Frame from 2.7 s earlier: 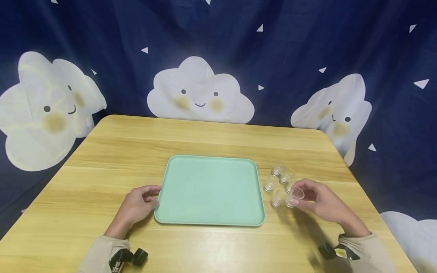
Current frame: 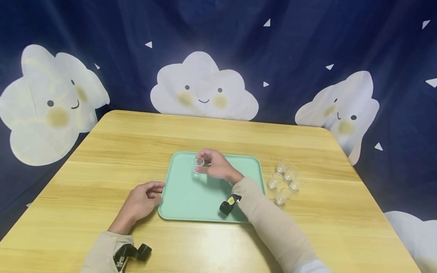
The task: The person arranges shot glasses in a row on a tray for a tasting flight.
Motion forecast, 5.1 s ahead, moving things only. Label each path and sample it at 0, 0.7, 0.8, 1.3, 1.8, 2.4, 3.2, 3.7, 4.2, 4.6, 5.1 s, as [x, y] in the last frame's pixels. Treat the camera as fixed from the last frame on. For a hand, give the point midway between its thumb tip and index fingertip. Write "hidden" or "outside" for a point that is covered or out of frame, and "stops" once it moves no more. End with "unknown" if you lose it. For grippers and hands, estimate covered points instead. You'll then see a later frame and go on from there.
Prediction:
clear shot glass: [199, 166] [179, 171] [178, 172] [176, 173] stops
right hand: [193, 165] [173, 170] [172, 171] [170, 173] [172, 174] [207, 162] [292, 158] [307, 171] [300, 179] [296, 184] [301, 179]

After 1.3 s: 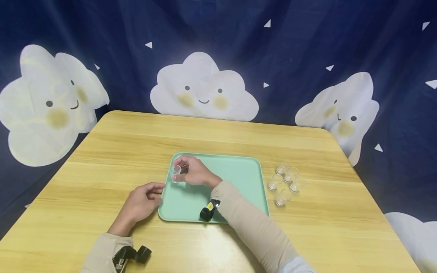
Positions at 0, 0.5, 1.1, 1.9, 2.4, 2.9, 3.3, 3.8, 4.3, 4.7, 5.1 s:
clear shot glass: [296, 185] [296, 185] [296, 185] [296, 185] [296, 185] [296, 185] [299, 186] [303, 182] [302, 179] [299, 175] [288, 170]
right hand: [170, 174] [172, 175] [207, 163] [293, 159] [307, 172] [300, 180] [297, 184] [301, 180] [300, 176] [296, 172] [287, 166]

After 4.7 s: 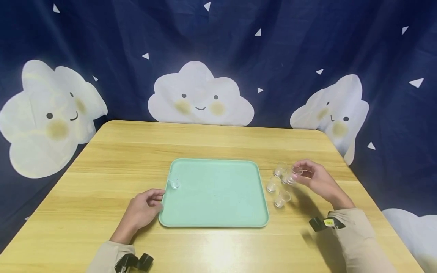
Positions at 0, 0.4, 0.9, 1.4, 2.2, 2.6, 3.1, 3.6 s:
clear shot glass: [294, 175] [284, 170] [270, 167] [252, 166] [229, 169] [220, 171] [210, 173] [202, 175]
right hand: [292, 172] [283, 167] [267, 164] [250, 163] [225, 167] [215, 170] [206, 173] [197, 174]

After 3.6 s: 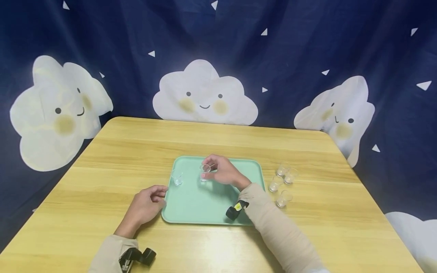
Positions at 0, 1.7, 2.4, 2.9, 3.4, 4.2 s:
clear shot glass: [205, 173] [192, 176] stops
right hand: [200, 172] [187, 176] [194, 173] [222, 163] [257, 160] [287, 178]

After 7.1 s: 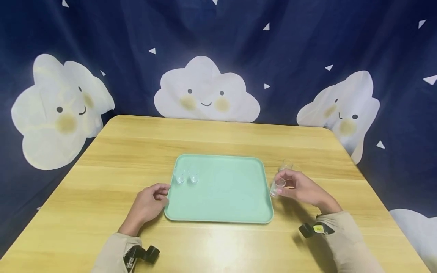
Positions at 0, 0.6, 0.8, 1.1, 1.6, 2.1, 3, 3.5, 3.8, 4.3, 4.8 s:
clear shot glass: [277, 187] [269, 185] [264, 183] [256, 179] [246, 176] [237, 174] [223, 175] [218, 174] [215, 174] [212, 173] [209, 174]
right hand: [274, 188] [265, 185] [261, 183] [253, 180] [242, 175] [234, 173] [220, 174] [215, 174] [212, 174] [208, 173] [206, 174]

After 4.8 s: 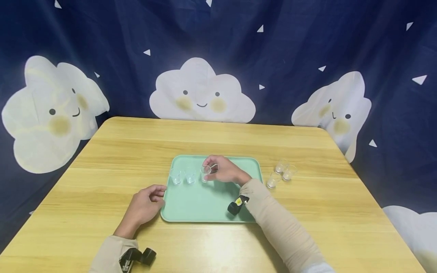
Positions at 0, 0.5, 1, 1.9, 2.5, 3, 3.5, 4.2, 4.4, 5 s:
clear shot glass: [273, 180] [273, 180] [273, 180] [273, 180] [273, 180] [273, 180] [274, 181] [274, 178] [273, 176] [263, 172]
right hand: [202, 175] [202, 175] [209, 170] [253, 153] [274, 158] [274, 170] [271, 182] [270, 178] [269, 175] [258, 170]

